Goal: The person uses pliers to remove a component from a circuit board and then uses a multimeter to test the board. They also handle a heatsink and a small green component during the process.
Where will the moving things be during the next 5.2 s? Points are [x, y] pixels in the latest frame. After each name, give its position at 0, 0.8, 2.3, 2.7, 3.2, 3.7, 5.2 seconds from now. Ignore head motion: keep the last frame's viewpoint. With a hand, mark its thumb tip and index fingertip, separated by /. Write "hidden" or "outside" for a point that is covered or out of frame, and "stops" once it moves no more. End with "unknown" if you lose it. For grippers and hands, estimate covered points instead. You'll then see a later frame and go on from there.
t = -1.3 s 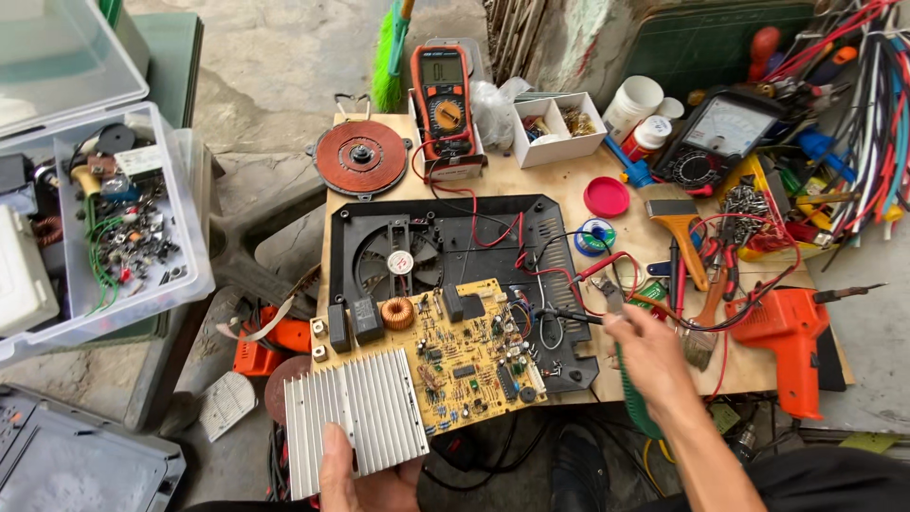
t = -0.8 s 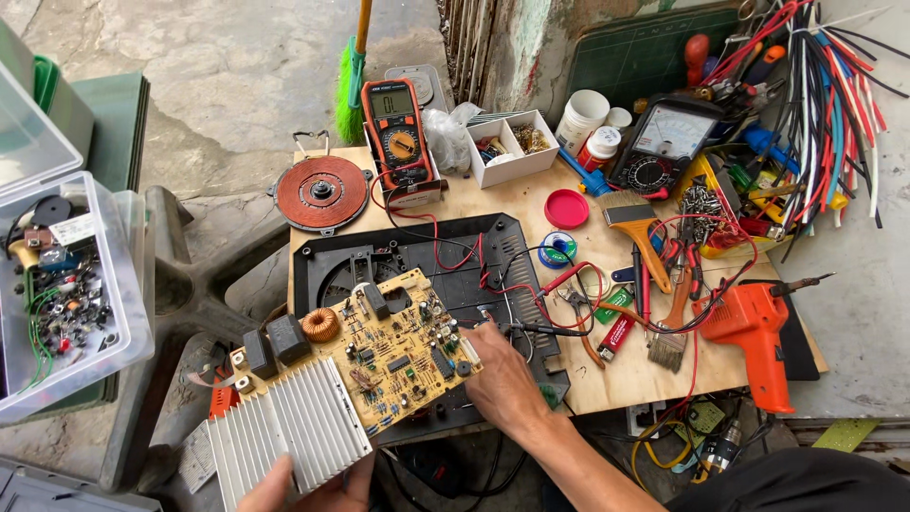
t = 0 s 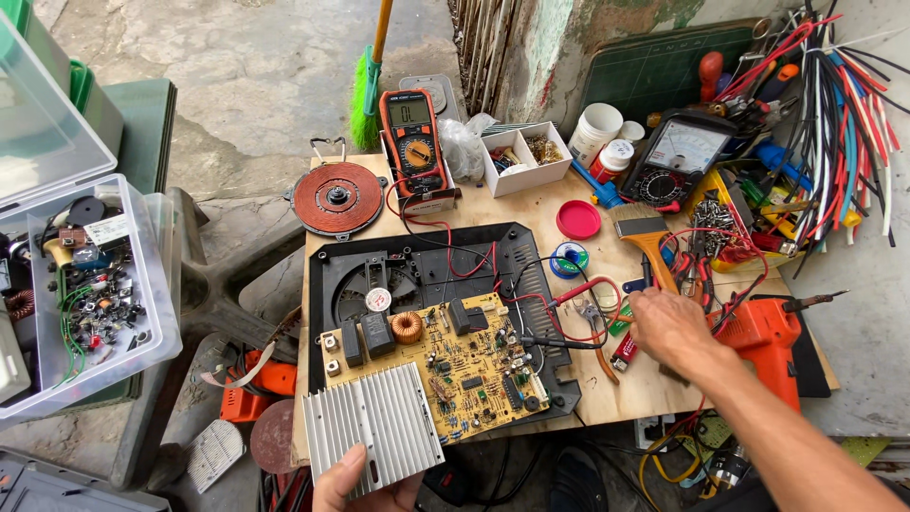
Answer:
yellow circuit board with silver heatsink: [419, 387] [439, 386] [433, 389] [430, 390] stops
orange-handled pliers: [597, 338] [648, 384] [519, 450] [517, 447] stops
left hand: [354, 447]/[338, 423] [401, 445]/[388, 413] [451, 469]/[395, 439] [445, 467]/[396, 432] [433, 467]/[382, 430] [432, 469]/[377, 431] [434, 471]/[386, 426]
right hand: [650, 325]/[641, 322] [635, 388]/[636, 420] [503, 460]/[514, 438] [500, 458]/[512, 441] [499, 455]/[505, 437] [498, 457]/[509, 445] [499, 453]/[517, 455]

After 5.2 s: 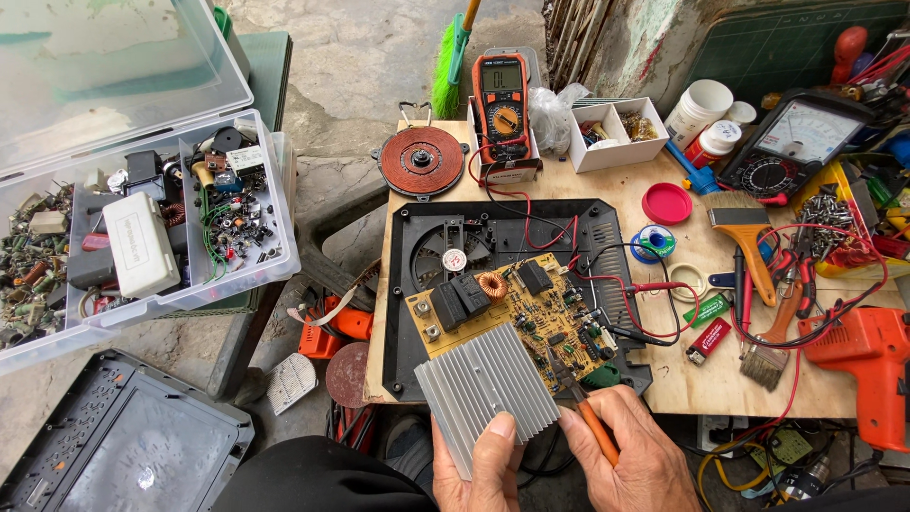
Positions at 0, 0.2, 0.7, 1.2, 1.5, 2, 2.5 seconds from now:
orange-handled pliers: [586, 408] [585, 408] [589, 408] [593, 409] [594, 407] [603, 409] [732, 381]
right hand: [566, 419]/[583, 425] [565, 419]/[583, 428] [569, 414]/[588, 437] [577, 401]/[595, 429] [578, 401]/[598, 428] [588, 404]/[607, 434] [702, 356]/[720, 394]

